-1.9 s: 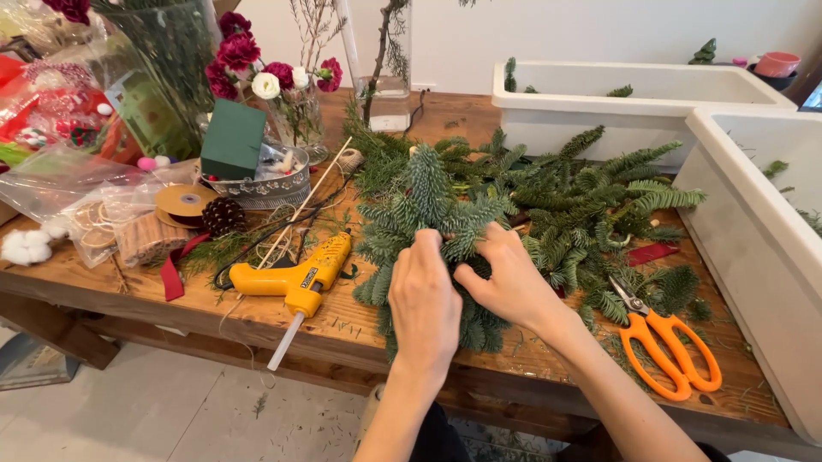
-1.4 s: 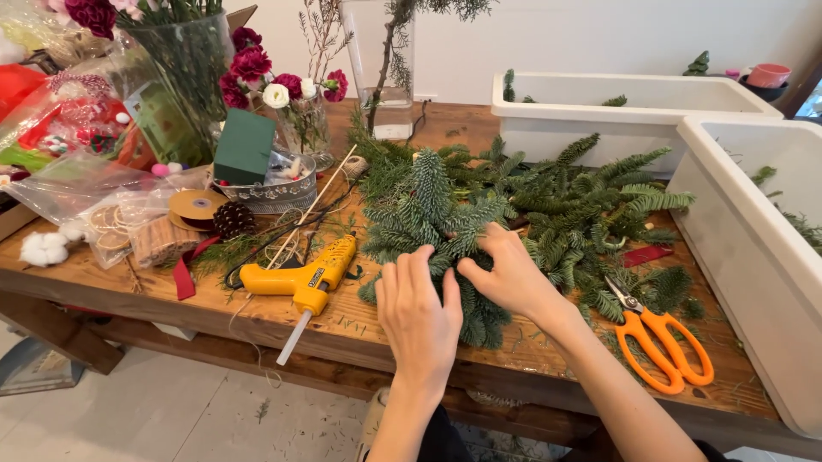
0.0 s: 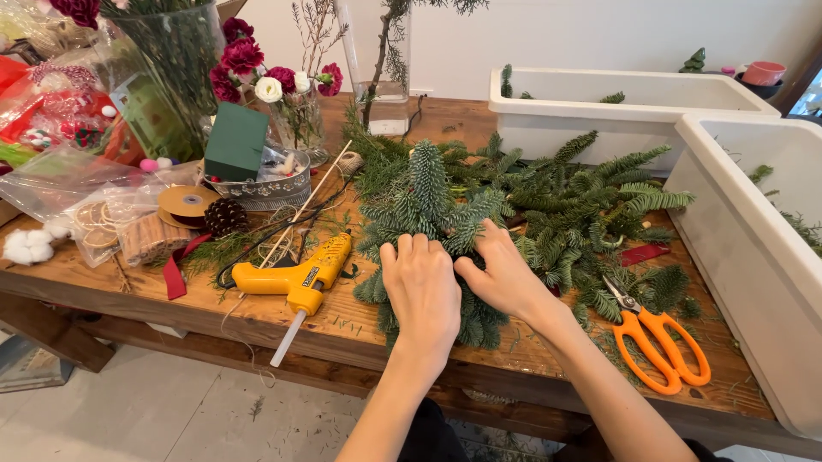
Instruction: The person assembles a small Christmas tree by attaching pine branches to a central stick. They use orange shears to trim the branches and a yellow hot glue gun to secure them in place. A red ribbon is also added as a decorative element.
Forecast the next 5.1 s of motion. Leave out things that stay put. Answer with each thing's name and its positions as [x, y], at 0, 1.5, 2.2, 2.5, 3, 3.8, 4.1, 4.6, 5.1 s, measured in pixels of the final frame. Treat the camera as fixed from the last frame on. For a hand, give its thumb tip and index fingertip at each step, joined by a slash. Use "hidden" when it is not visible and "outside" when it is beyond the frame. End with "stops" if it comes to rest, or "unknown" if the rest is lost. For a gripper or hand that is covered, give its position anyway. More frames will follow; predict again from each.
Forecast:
small fir Christmas tree: [430, 239] [431, 253] [431, 253] [431, 253] [431, 253] [451, 262] [444, 261] [435, 261] [434, 258]
small fir sprig: hidden hidden hidden [578, 301] [486, 287] [510, 234] [487, 240] [476, 240] [474, 237]
left hand: [430, 262]/[439, 272] [443, 313]/[447, 315] [486, 351]/[483, 359] [524, 330]/[514, 291] [496, 283]/[466, 310] [460, 245]/[468, 238] [441, 239]/[445, 238] [409, 220]/[414, 210] [365, 214]/[375, 207]
right hand: [463, 262]/[464, 254] [694, 289]/[687, 277] [676, 238]/[666, 242] [558, 324]/[591, 369] [496, 331]/[490, 315] [498, 254]/[503, 257] [470, 258]/[475, 257] [459, 257]/[470, 272] [463, 254]/[469, 261]

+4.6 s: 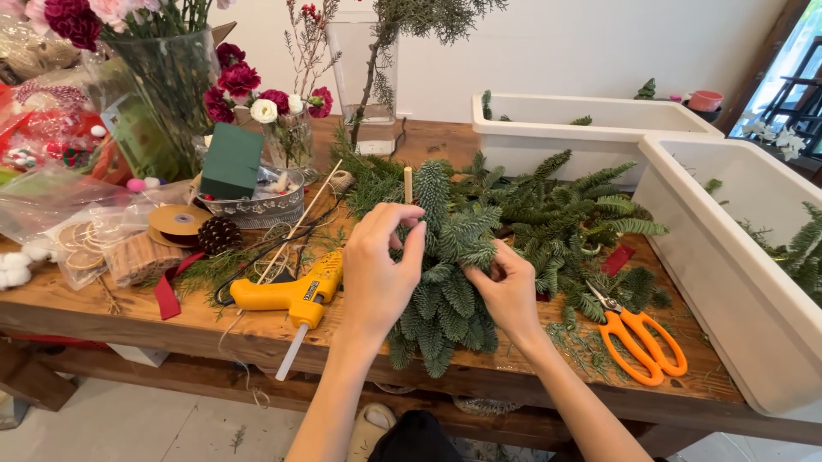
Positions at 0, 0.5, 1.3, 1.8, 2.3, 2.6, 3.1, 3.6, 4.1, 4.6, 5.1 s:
small fir sprig: [475, 246] [471, 245] [463, 239] [464, 239] [461, 242] [460, 243] [460, 243] [457, 248] [453, 247] hidden hidden
left hand: [422, 226]/[426, 217] [381, 222]/[390, 216] [397, 185]/[416, 196] [404, 194]/[416, 207] [414, 193]/[421, 209] [409, 197]/[416, 213] [409, 197]/[416, 212] [409, 195]/[417, 206] [381, 184]/[388, 176] [316, 288]/[321, 278] [331, 347]/[341, 340]
right hand: [461, 263]/[471, 276] [462, 261]/[467, 267] [451, 264]/[465, 272] [459, 263]/[466, 266] [454, 264]/[466, 270] [457, 264]/[467, 269] [461, 264]/[469, 265] [455, 270]/[461, 263] [465, 261]/[468, 247] [493, 167]/[471, 160] [441, 209]/[456, 197]

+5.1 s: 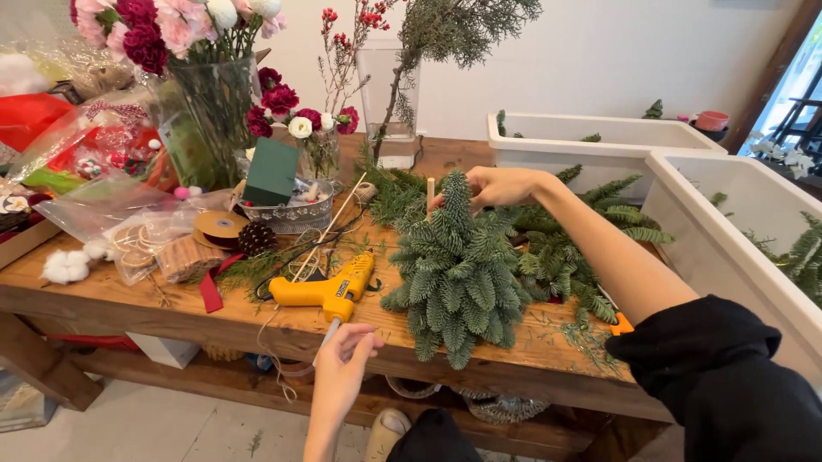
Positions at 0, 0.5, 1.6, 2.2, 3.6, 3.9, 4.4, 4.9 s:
small fir Christmas tree: [456, 269] [458, 269] [459, 250] stops
orange shears: [619, 321] [619, 321] [619, 321] [685, 320] [722, 317] stops
bunch of fir branches: [589, 219] [589, 219] [589, 219] [589, 219] [620, 145] [624, 176] [647, 143] [625, 217]
left hand: [369, 336]/[377, 331] [380, 339]/[390, 336] [466, 340]/[472, 340] [570, 270]/[573, 257] [608, 163]/[576, 122] [613, 175]/[604, 153] [638, 134]/[638, 124] [645, 183]/[633, 173]
right hand: [469, 213]/[484, 202] [473, 205]/[488, 193] [612, 230]/[606, 248] [694, 335]/[682, 307] [695, 330]/[686, 317] [694, 332]/[684, 322] [695, 332]/[689, 317] [697, 333]/[691, 312]

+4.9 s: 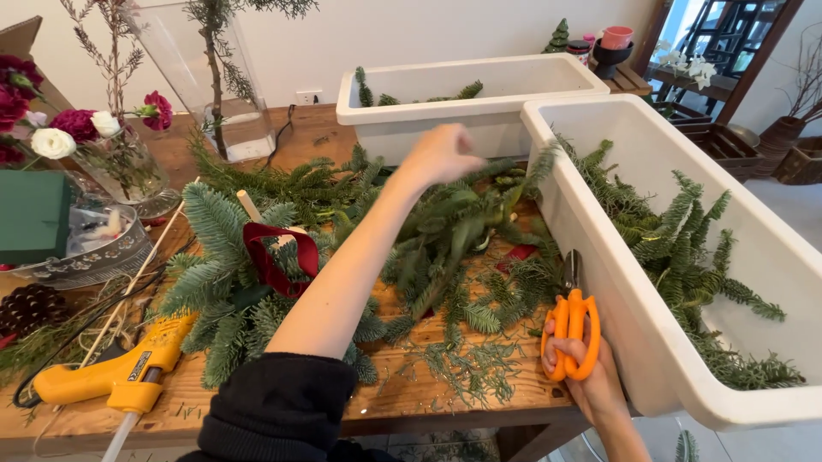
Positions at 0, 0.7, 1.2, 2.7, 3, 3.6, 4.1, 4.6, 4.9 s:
orange shears: [573, 326] [575, 327] [575, 332] [567, 325] [565, 327] [569, 332] [566, 327] [569, 331] [552, 332]
bunch of fir branches: [456, 218] [465, 237] [465, 237] hidden hidden hidden hidden hidden hidden
curved fir branch: hidden hidden hidden [608, 94] [479, 196] hidden hidden hidden hidden
short fir branch: hidden hidden hidden hidden hidden [631, 249] [544, 108] hidden hidden
left hand: [484, 163]/[475, 148] [417, 264]/[418, 257] [445, 298]/[450, 248] [570, 103]/[585, 77] [490, 169]/[485, 155] [625, 269]/[633, 230] [524, 141]/[528, 123] [643, 219]/[656, 221] [667, 206]/[684, 205]
right hand: [553, 340]/[552, 308] [554, 339]/[549, 319] [552, 343]/[547, 326] [549, 342]/[554, 304] [545, 343]/[553, 304] [550, 346]/[558, 308] [551, 344]/[554, 305] stops

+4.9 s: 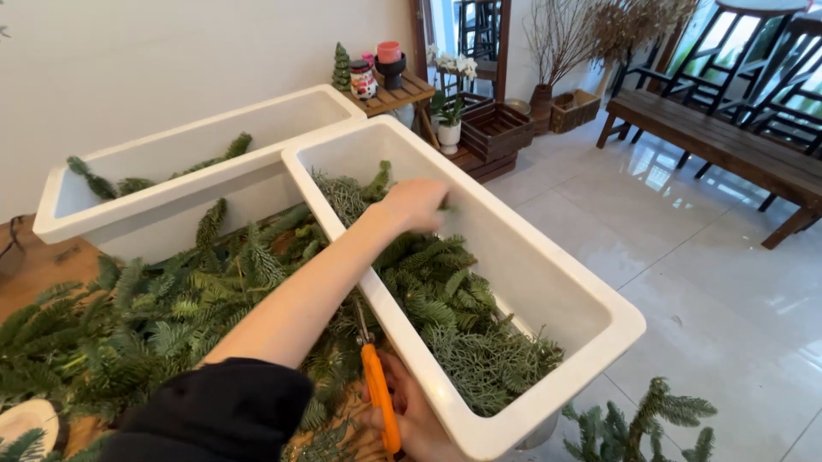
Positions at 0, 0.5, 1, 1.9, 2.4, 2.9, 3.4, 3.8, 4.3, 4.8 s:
orange shears: [376, 385] [379, 385] [381, 387] [388, 379] [374, 395] [229, 391] [272, 376] [262, 381] [283, 367] [278, 325]
slender fir sprig: hidden hidden [469, 264] [104, 336] outside outside hidden hidden hidden hidden
left hand: [434, 217]/[449, 209] [451, 274]/[450, 274] [484, 276]/[460, 263] [149, 328]/[114, 373] outside outside outside outside outside outside
right hand: [365, 405]/[378, 351] [373, 413]/[378, 353] [367, 411]/[369, 353] [374, 407]/[371, 358] [357, 411]/[361, 373] [206, 402]/[208, 371] [252, 387]/[255, 358] [239, 397]/[245, 362] [267, 372]/[270, 345] [260, 340]/[262, 302]

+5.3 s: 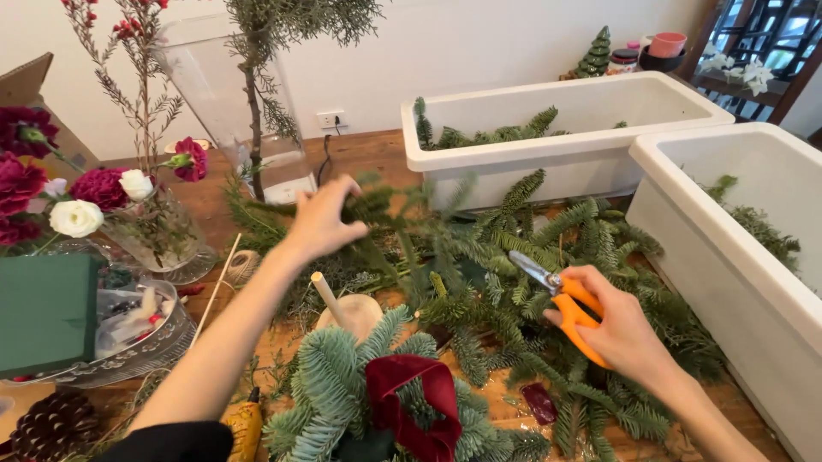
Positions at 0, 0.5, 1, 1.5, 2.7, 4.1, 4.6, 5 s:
orange shears: [569, 305] [540, 329] [680, 269] [724, 252] [752, 291] [770, 270] outside outside
long forked fir branch: [379, 216] [356, 178] [345, 204] [354, 243] [359, 261] stops
large bunch of fir branches: [578, 263] [588, 282] [608, 267] [628, 244] [645, 264] [649, 258] [712, 224] [707, 232]
left hand: [369, 228]/[364, 198] [337, 196]/[327, 168] [325, 218]/[310, 194] [333, 240]/[326, 210] [492, 252]/[483, 242] [504, 282]/[486, 264] [494, 232]/[488, 227] [457, 193]/[449, 191]
right hand: [547, 319]/[553, 290] [567, 338]/[528, 310] [635, 259]/[658, 245] [687, 224]/[715, 223] [733, 266]/[761, 264] [746, 250]/[774, 247] outside outside

